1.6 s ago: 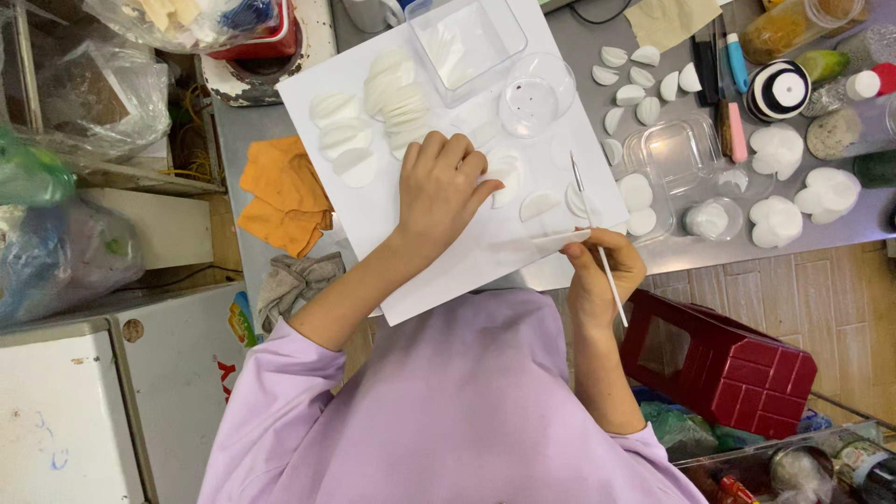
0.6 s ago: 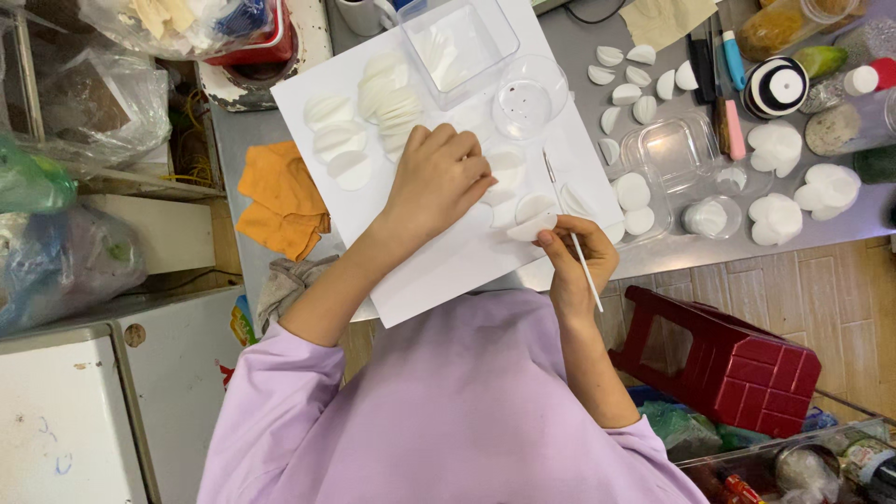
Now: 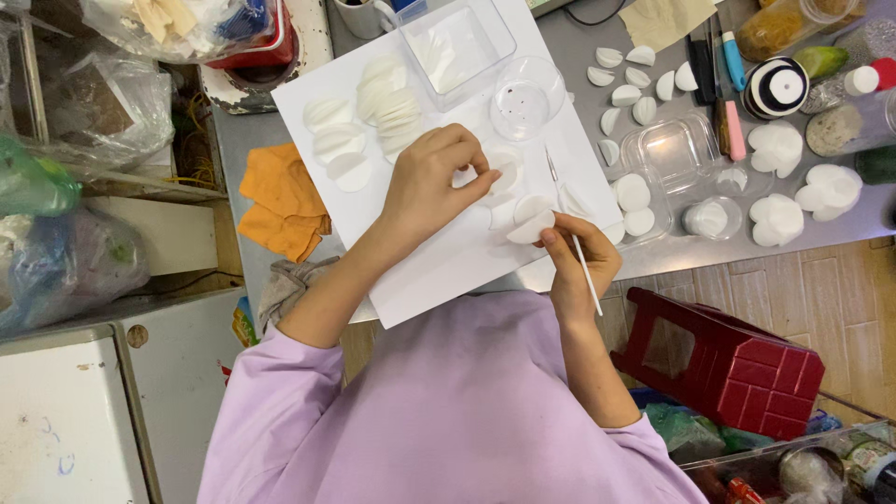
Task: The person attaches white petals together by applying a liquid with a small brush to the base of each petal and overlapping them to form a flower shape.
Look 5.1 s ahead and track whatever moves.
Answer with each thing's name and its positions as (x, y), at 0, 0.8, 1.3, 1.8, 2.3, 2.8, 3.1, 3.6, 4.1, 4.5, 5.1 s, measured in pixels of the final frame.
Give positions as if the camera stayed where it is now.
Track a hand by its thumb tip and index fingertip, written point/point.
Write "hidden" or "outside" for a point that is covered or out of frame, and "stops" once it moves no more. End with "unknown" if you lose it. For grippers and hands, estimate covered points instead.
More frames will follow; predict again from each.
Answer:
thin white paintbrush: (573, 234) (568, 226) (565, 225) (555, 233) (550, 235) (536, 250) (512, 268) (598, 232) (564, 221) (565, 225) (559, 231)
folded white petal: (529, 228) (506, 224) (504, 223) (499, 225) (500, 221) (486, 246) (471, 275) (447, 268) stops
thin white petal: (498, 172) (498, 212) (499, 216) (499, 223) (499, 220) (485, 246) (470, 275) hidden hidden hidden hidden
left hand: (494, 176)/(476, 175) (488, 212)/(480, 220) (488, 217)/(484, 221) (490, 215)/(481, 200) (490, 228)/(484, 205) (470, 248)/(469, 238) (429, 258)/(427, 247) (424, 246)/(410, 231) (503, 245)/(506, 216) (510, 225)/(500, 197) (489, 180)/(489, 164)
right hand: (544, 231)/(553, 217) (519, 222)/(555, 221) (518, 221)/(555, 223) (514, 235)/(549, 241) (493, 254)/(539, 242) (498, 250)/(523, 253) (490, 271)/(503, 274) (572, 227)/(583, 228) (538, 224)/(548, 218) (537, 225)/(547, 223) (534, 230)/(544, 229)

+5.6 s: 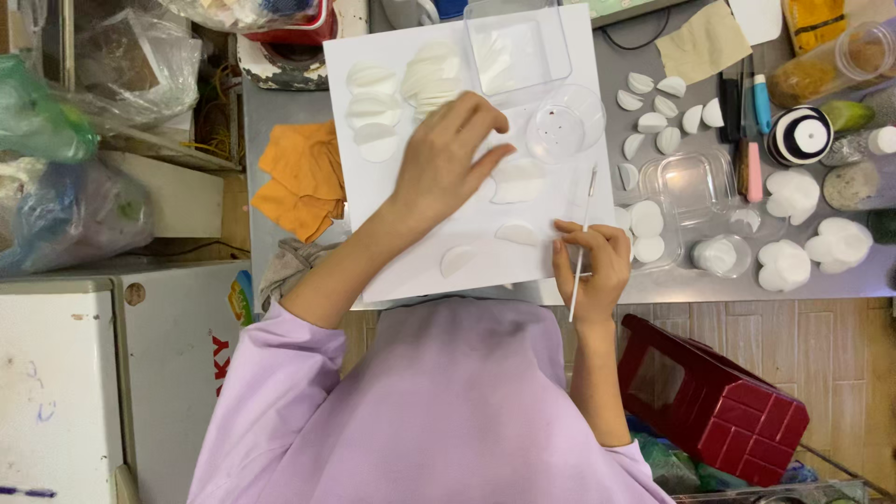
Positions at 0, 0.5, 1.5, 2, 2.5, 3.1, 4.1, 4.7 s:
thin white paintbrush: (582, 244) (597, 250) (549, 262) (550, 265) (549, 268) (538, 251) stops
layered white petal piece: (460, 199) (460, 199) (481, 254) (505, 262) (504, 265) (483, 257) (491, 242) (497, 258)
round white petal: (375, 143) (375, 143) (375, 143) (375, 143) (372, 143) (474, 250) (488, 242) (495, 259)
left hand: (507, 151)/(495, 133) (444, 214)/(433, 201) (455, 259)/(446, 255) (374, 162)/(353, 129) (373, 154)/(359, 150) (472, 250)/(471, 237) (476, 234)/(490, 207) (476, 246)/(499, 229)
right hand: (556, 239)/(566, 240) (590, 256)/(579, 242) (508, 267)/(528, 246) (520, 254)/(526, 246) (521, 255)/(527, 246) (496, 247)/(510, 243) (508, 244)/(515, 231) (530, 254)/(521, 245)

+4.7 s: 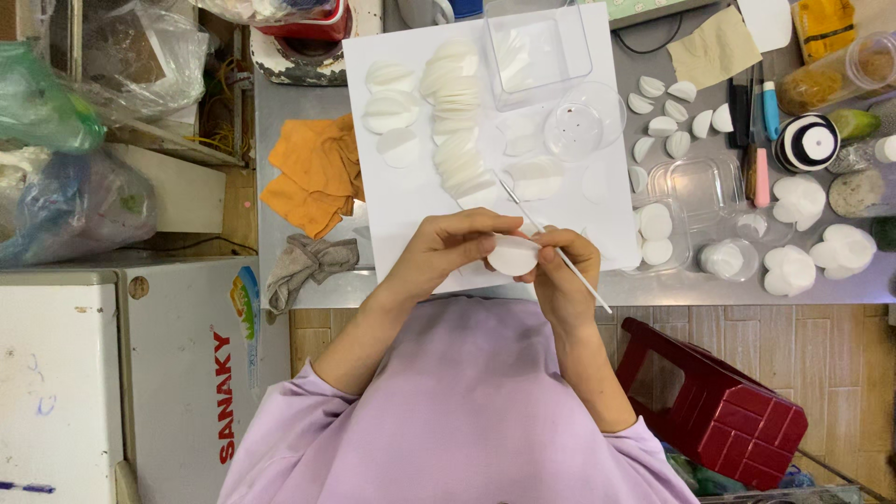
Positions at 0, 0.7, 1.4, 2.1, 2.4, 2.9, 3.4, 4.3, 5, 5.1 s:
thin white paintbrush: (553, 244) (571, 249) (564, 256) (640, 101) (712, 203) (634, 287) (652, 261) (574, 244) (538, 278) (538, 278)
layered white petal piece: (512, 255) (524, 256) (520, 261) (466, 226) (471, 233) (502, 267) (461, 241) (467, 238) (495, 257) (495, 257)
half-moon white petal: (532, 234) (532, 234) (532, 234) (532, 234) (532, 234) (532, 234) (532, 234) (540, 245) (498, 260) (498, 260)
left hand: (494, 242)/(517, 225) (511, 292)/(521, 251) (506, 294)/(503, 257) (446, 240)/(460, 221) (442, 242)/(465, 225) (471, 271)/(497, 257) (438, 253)/(464, 230) (446, 251)/(459, 226) (479, 279)/(484, 245) (480, 279)/(485, 245)
right hand: (546, 251)/(536, 242) (541, 255)/(550, 246) (508, 292)/(534, 274) (605, 104)/(611, 111) (670, 186)/(641, 188) (598, 304)/(569, 276) (600, 282)/(598, 254) (546, 252)/(547, 242) (508, 265)/(506, 268) (508, 263)/(508, 267)

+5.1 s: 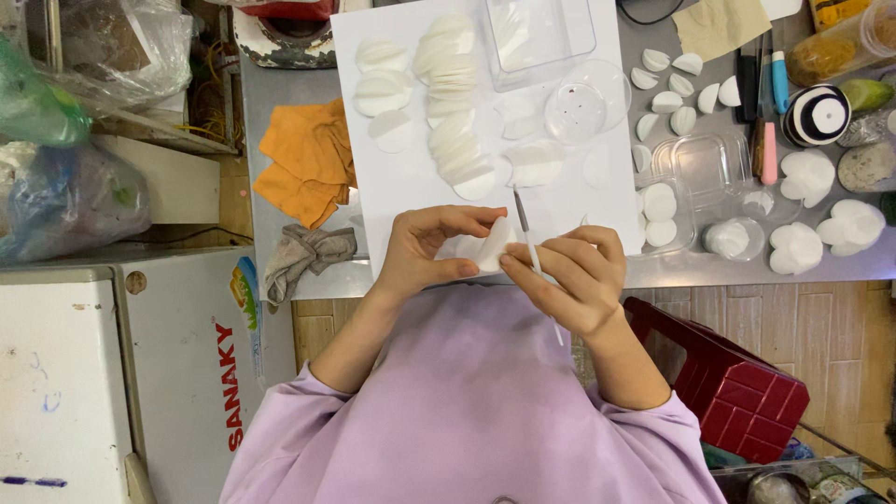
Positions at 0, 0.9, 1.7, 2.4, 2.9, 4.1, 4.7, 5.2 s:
thin white paintbrush: (538, 266) (544, 251) (557, 236) (684, 172) (602, 256) (558, 261) (631, 282) (630, 285)
layered white petal piece: (493, 245) (498, 237) (503, 235) (465, 223) (477, 232) (521, 243) (595, 258) (590, 249)
left hand: (478, 269)/(482, 232) (483, 236)/(486, 225) (496, 243)/(492, 234) (452, 211)/(460, 199) (466, 224)/(474, 213) (497, 242)/(497, 227) (469, 197)/(463, 192) (470, 180)/(476, 176)
right hand: (507, 251)/(506, 256) (504, 241)/(510, 246) (516, 236)/(529, 221) (627, 129)/(627, 130) (571, 251)/(572, 240) (526, 249)/(534, 240) (606, 264)/(630, 265) (606, 254)/(630, 271)

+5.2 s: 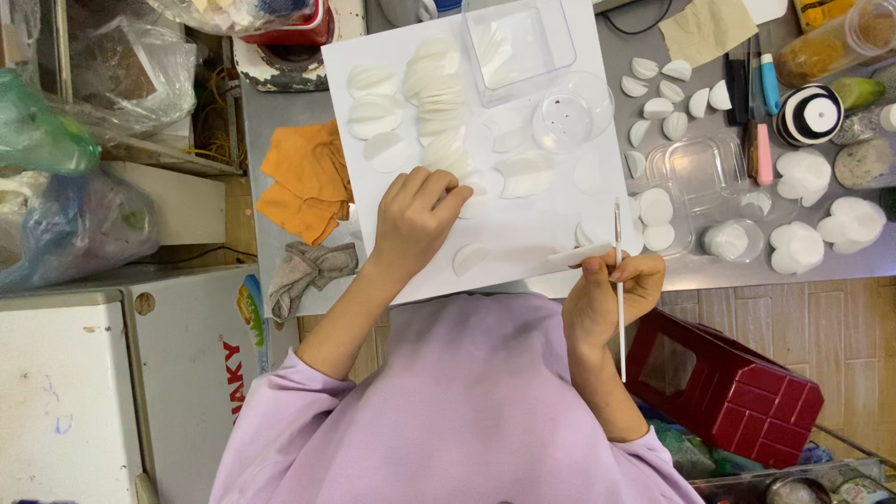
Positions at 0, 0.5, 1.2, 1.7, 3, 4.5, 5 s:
thin white paintbrush: (620, 290) (622, 287) (615, 287) (600, 282) (637, 285) (609, 269) (598, 269)
layered white petal piece: (580, 256) (582, 248) (574, 249) (545, 249) (588, 240) (544, 227) (544, 219)
creased round white petal: (386, 151) (386, 151) (387, 147) (408, 176) stops
thin white petal: hidden (520, 175) (520, 175) (520, 175) (536, 169) (540, 224) (544, 219)
left hand: (459, 193)/(464, 188) (447, 213)/(440, 188) (384, 158)/(375, 135) (395, 177)/(387, 159) (512, 169)/(526, 151) (532, 238)/(512, 240) (542, 241)/(516, 246)
right hand: (594, 260)/(620, 276) (596, 253)/(624, 271) (586, 252)/(616, 270) (556, 252)/(596, 262) (601, 244)/(635, 260) (555, 232)/(595, 241) (551, 232)/(587, 242)

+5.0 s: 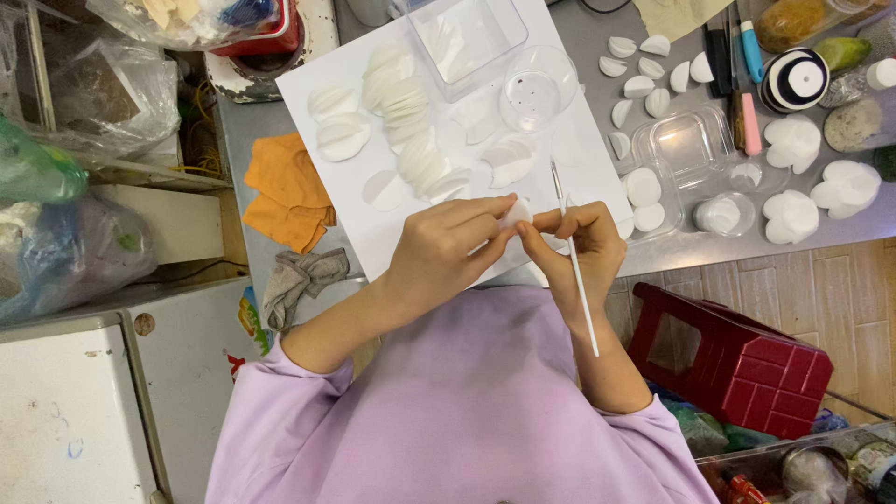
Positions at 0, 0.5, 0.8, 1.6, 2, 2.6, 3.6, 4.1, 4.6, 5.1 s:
thin white paintbrush: (575, 259) (577, 269) (567, 278) (566, 255) (627, 150) (621, 124) (623, 244) (629, 250) (613, 241) (588, 228)
layered white petal piece: (515, 214) (508, 233) (506, 242) (497, 225) (444, 208) (440, 237) (474, 247) (566, 256) (548, 236) (515, 217)
thin white petal: (515, 214) (508, 233) (506, 242) (497, 225) hidden hidden hidden hidden hidden hidden
thin white petal: (511, 157) (511, 157) (511, 157) (511, 157) (511, 157) (511, 157) (511, 157) (511, 157) (504, 157) (512, 212)
left hand: (513, 236)/(487, 243) (492, 209)/(470, 189) (498, 229)/(477, 202) (484, 235)/(499, 207) (430, 211)/(432, 189) (429, 235)/(432, 214) (454, 236)/(467, 213) (485, 173)/(479, 159) (491, 164)/(478, 162) (491, 212)/(492, 217)
right hand: (525, 226)/(562, 233) (527, 237)/(565, 247) (518, 249)/(554, 261) (516, 230)/(554, 230) (592, 102)/(578, 102) (580, 103)/(591, 109) (623, 279)/(588, 224) (581, 258)/(593, 246) (560, 239)/(575, 232) (531, 220)/(545, 212)

